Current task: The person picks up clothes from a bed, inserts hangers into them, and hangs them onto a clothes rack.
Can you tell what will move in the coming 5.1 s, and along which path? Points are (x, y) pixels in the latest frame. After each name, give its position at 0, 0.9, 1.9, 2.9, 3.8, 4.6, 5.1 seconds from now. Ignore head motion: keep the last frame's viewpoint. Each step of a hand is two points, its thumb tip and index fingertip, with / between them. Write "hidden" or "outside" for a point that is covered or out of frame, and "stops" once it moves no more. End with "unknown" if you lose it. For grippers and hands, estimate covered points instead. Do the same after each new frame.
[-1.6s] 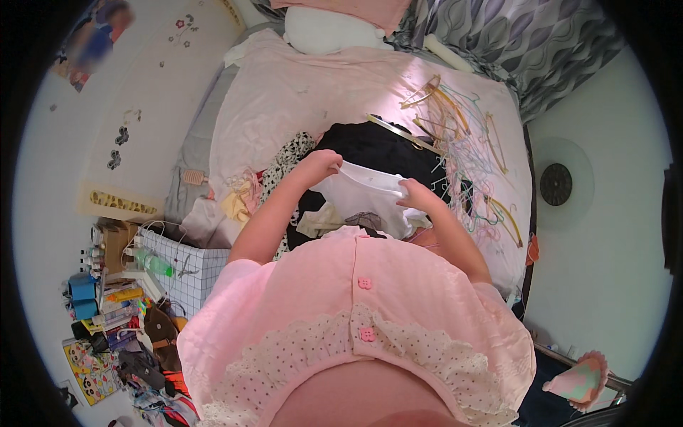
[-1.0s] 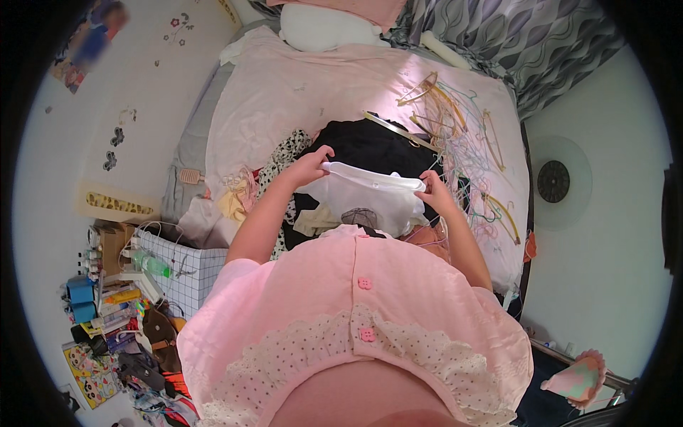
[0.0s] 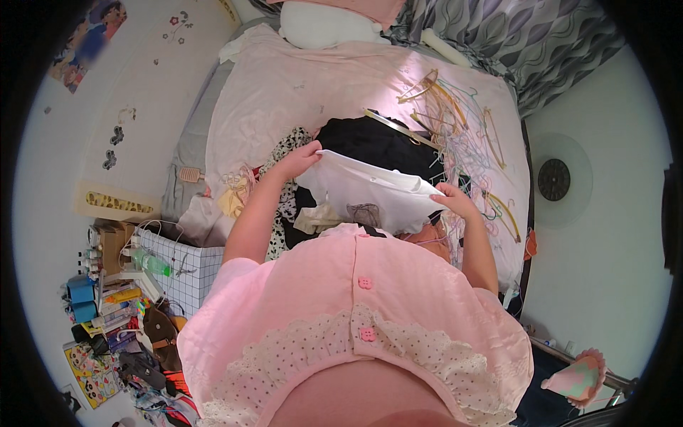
white printed T-shirt: (370, 192) (375, 190) (379, 166) (352, 202) (357, 205) (391, 198) (400, 190)
left hand: (323, 158)/(320, 158) (308, 151)/(307, 148) (266, 126)/(267, 122) (286, 170)/(282, 170) (318, 190)/(315, 191) (362, 163)/(364, 165) (373, 151)/(376, 152)
right hand: (431, 201)/(435, 199) (455, 209)/(462, 208) (495, 176)/(487, 164) (447, 209)/(449, 207) (397, 206)/(401, 204) (452, 202)/(455, 197) (453, 199)/(454, 193)

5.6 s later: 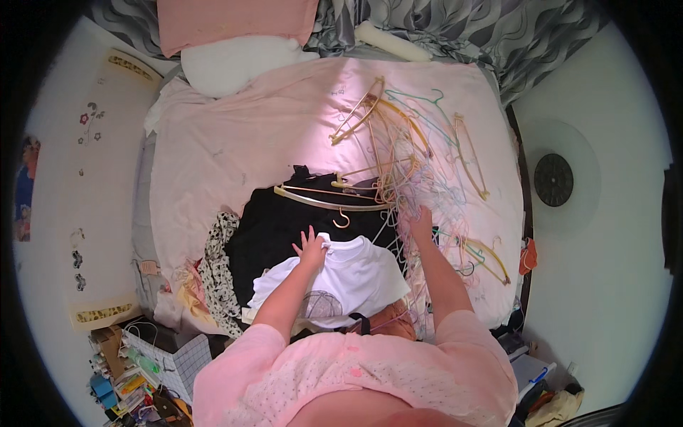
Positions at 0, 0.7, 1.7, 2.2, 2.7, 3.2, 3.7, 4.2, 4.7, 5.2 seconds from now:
white printed T-shirt: (341, 278) (344, 278) (341, 292) (345, 295) (345, 296) (345, 294) (345, 297) (345, 300) stops
gold and silver hanger: (333, 202) (333, 202) (290, 227) (271, 250) stops
gold and silver hanger: (371, 179) (376, 183) (372, 223) (363, 220) (359, 229) (357, 228) (359, 234) (363, 241) (358, 246) (359, 251)
tangled bunch of pastel wire hangers: (414, 197) (414, 197) (402, 205) (391, 205) (388, 209) (388, 210) (400, 214) (398, 217) stops
left hand: (326, 251)/(323, 245) (327, 256)/(327, 245) (363, 262)/(369, 248) (357, 243)/(332, 215) (340, 244)/(333, 230) (342, 244)/(336, 232) (342, 245)/(337, 235) (344, 249)/(336, 237) (337, 252)/(330, 239) (337, 256)/(332, 242)
right hand: (411, 217)/(420, 206) (409, 182)/(407, 182) (392, 211)/(391, 208) (366, 226)/(365, 224) (367, 232)/(366, 230) (415, 195)/(431, 180) (470, 204)/(458, 209) (448, 214)/(444, 221) (481, 231)/(470, 237) (446, 249)/(439, 246)

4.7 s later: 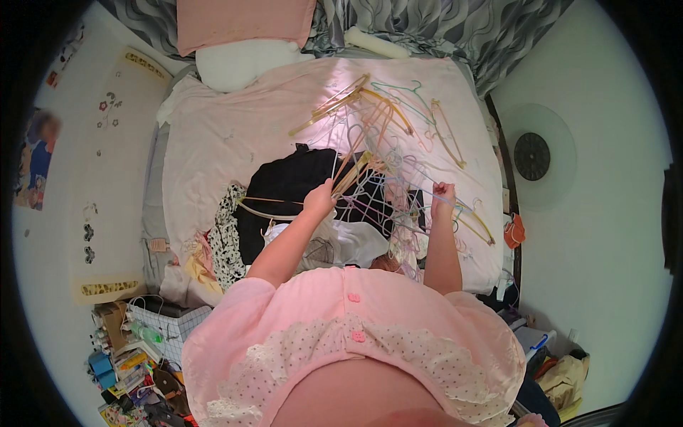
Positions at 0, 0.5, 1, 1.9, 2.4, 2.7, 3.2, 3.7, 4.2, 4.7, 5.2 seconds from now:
left hand: (334, 200)/(328, 189) (334, 203)/(330, 190) (329, 204)/(326, 192) (351, 204)/(342, 192) (337, 205)/(333, 192) (337, 204)/(340, 188) (345, 217)/(349, 212) (353, 224)/(356, 218) (392, 232)/(398, 215) (380, 212)/(388, 197) (363, 200)/(369, 185)
right hand: (455, 181)/(445, 187) (427, 201)/(421, 199) (424, 216)/(423, 217) (423, 210)/(425, 211) (430, 220)/(427, 224) (402, 217)/(415, 225) (403, 222)/(417, 223) (404, 221)/(418, 222) (398, 215)/(410, 214) (397, 234)/(399, 229) (399, 241)/(394, 233)

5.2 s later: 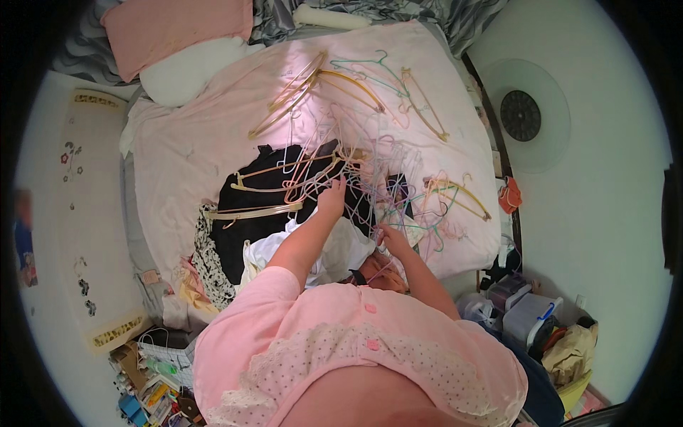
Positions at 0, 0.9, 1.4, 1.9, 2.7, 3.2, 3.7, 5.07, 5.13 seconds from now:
white printed T-shirt: (329, 248) (323, 254) (324, 254) (329, 250) (325, 251) (324, 254) (323, 253) (323, 260) (325, 261)
left hand: (338, 197)/(342, 179) (334, 201)/(335, 196) (334, 201)/(333, 200) (336, 194)/(334, 195) (337, 203)/(337, 194) (330, 210)/(329, 197) (330, 211)/(331, 197) (349, 217)/(344, 217) (349, 217)/(344, 218)
right hand: (384, 236)/(377, 227) (384, 208)/(382, 209) (368, 210)/(369, 215) (366, 203)/(367, 212) (386, 201)/(382, 209) (364, 215)/(368, 217) (406, 206)/(402, 211) (394, 221)/(410, 209) (395, 224)/(409, 214)

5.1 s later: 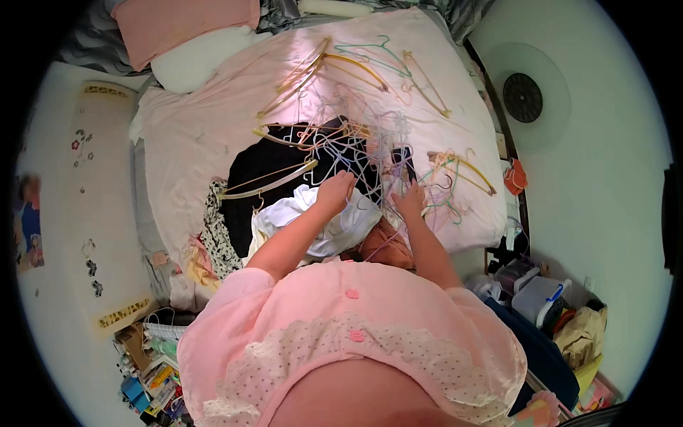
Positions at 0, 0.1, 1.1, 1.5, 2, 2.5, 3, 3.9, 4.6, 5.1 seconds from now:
white printed T-shirt: (329, 225) (330, 225) (315, 227) (320, 219) (314, 227) (312, 245) (300, 264) (285, 253) stops
blue wire hanger: (350, 184) (352, 185) (335, 207) (322, 192) (298, 213) (284, 224) (297, 248) (321, 214) (313, 212) (263, 220)
tangled bunch of pastel wire hangers: (374, 158) (374, 157) (361, 153) (373, 145) (365, 152) (370, 160) (328, 214) stops
left hand: (354, 182)/(349, 182) (353, 182)/(349, 183) (331, 177)/(331, 182) (309, 161)/(319, 163) (301, 181)/(313, 186) (295, 198)/(303, 198) (305, 240)/(313, 238) (246, 226)/(249, 218) (254, 225)/(249, 222) (291, 221)/(283, 213)
right hand: (398, 190)/(413, 178) (400, 195)/(413, 185) (369, 187)/(389, 165) (385, 175)/(399, 162) (367, 190)/(381, 172) (386, 185)/(394, 170) (327, 205)/(327, 212) (355, 203)/(350, 205) (338, 197)/(330, 199) (296, 212)/(291, 210)

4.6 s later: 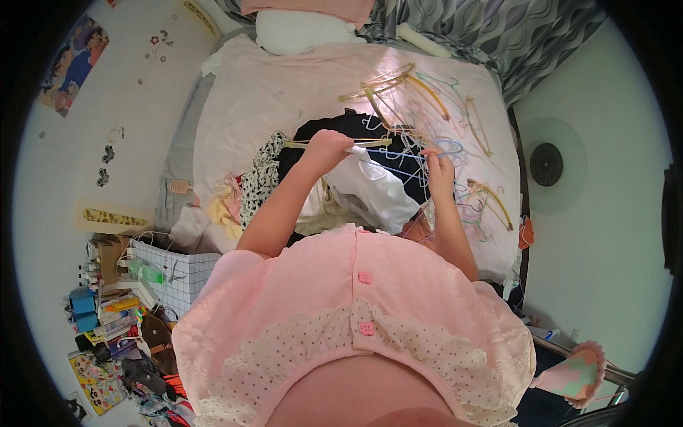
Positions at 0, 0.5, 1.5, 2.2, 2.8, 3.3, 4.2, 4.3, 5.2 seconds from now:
white printed T-shirt: (365, 190) (366, 184) (356, 187) (362, 183) (363, 176) (371, 179) (370, 180) (367, 179) (374, 183)
blue wire hanger: (406, 162) (365, 150) (359, 151) (362, 147) (359, 147) (384, 142) (394, 146) (395, 147) (420, 163)
left hand: (350, 154)/(347, 149) (389, 161)/(385, 151) (341, 148)/(330, 146) (351, 148)/(346, 148) (346, 149)/(342, 146) (334, 144)/(331, 139) (330, 140)/(331, 132) (324, 139)/(325, 129) (320, 152)/(325, 147)
right hand: (432, 156)/(424, 156) (401, 151)/(396, 150) (402, 189)/(403, 180) (396, 186)/(392, 180) (422, 170)/(421, 162) (435, 159)/(437, 158) (435, 165)/(436, 165) (434, 166)/(436, 167) (452, 177)/(453, 178)

